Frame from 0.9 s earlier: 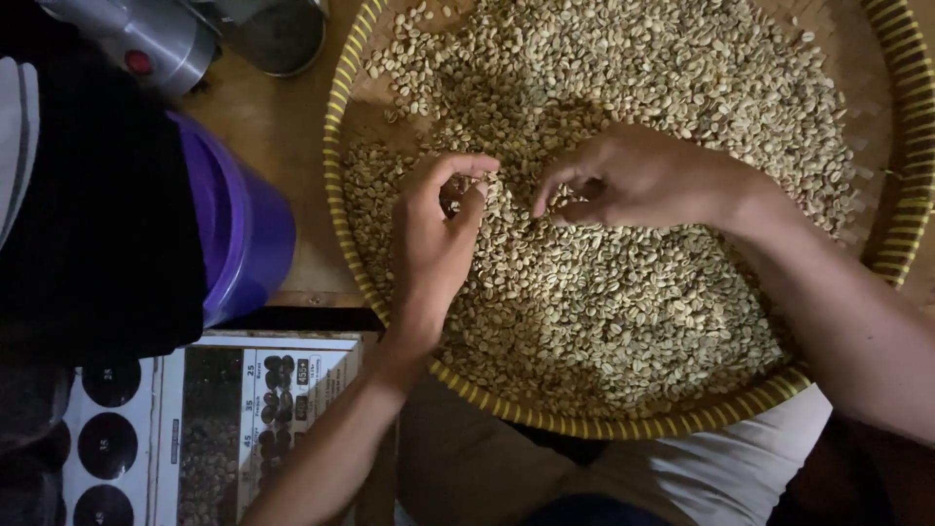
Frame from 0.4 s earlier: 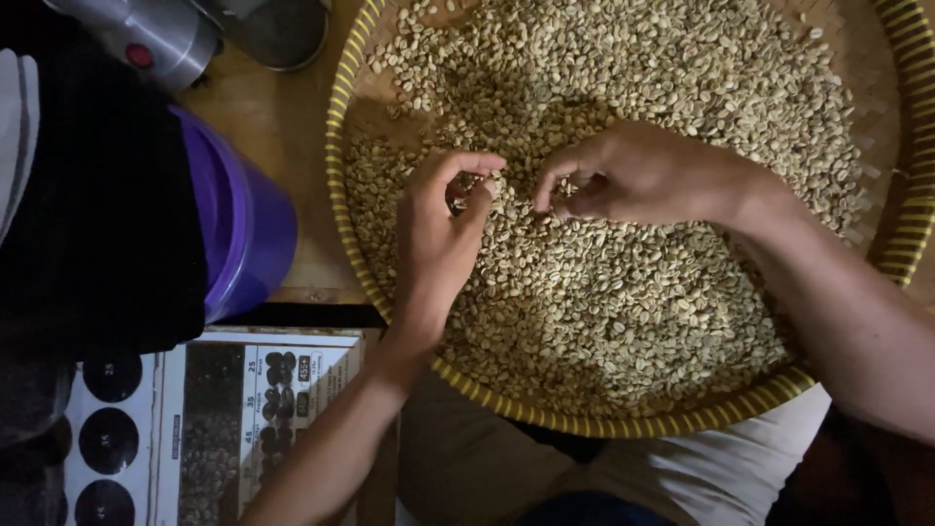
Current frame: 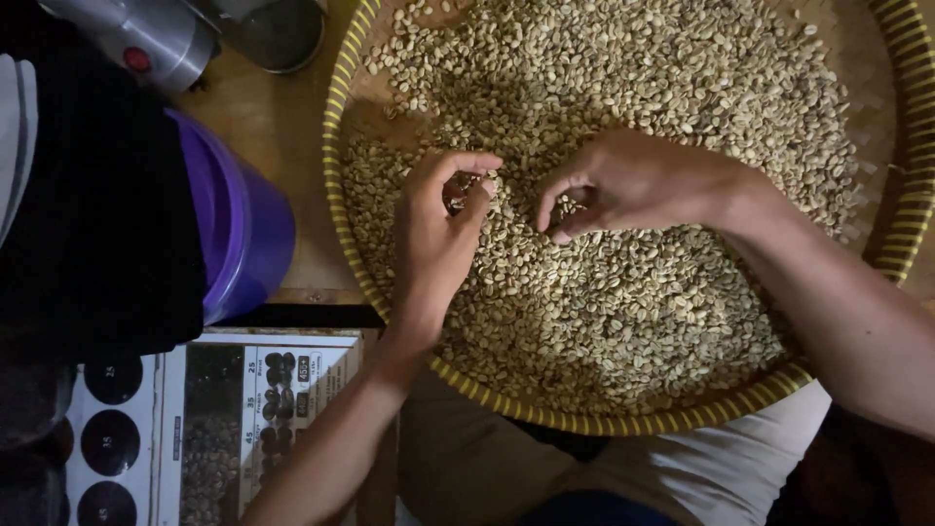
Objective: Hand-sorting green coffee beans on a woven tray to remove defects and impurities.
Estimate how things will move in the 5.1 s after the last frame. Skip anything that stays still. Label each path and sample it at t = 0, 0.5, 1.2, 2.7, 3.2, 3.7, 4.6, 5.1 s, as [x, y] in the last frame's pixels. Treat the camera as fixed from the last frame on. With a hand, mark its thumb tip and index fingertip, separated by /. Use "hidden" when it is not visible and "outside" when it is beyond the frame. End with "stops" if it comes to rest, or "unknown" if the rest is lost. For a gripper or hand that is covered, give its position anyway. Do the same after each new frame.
small handful of coffee beans: [456, 197] [452, 197] [463, 213] hidden hidden [465, 207] [502, 237] [468, 209]
left hand: [491, 190]/[491, 165] [480, 186]/[492, 170] [492, 217]/[494, 198] [497, 183]/[479, 158] [510, 190]/[491, 162] [521, 203]/[512, 185] [523, 237]/[527, 220] [522, 205]/[509, 185]
right hand: [571, 241]/[543, 228] [568, 140]/[567, 176] [564, 162]/[544, 192] [550, 191]/[544, 218] [544, 186]/[529, 204] [554, 173]/[548, 206] [557, 143]/[584, 178] [555, 149]/[561, 178]

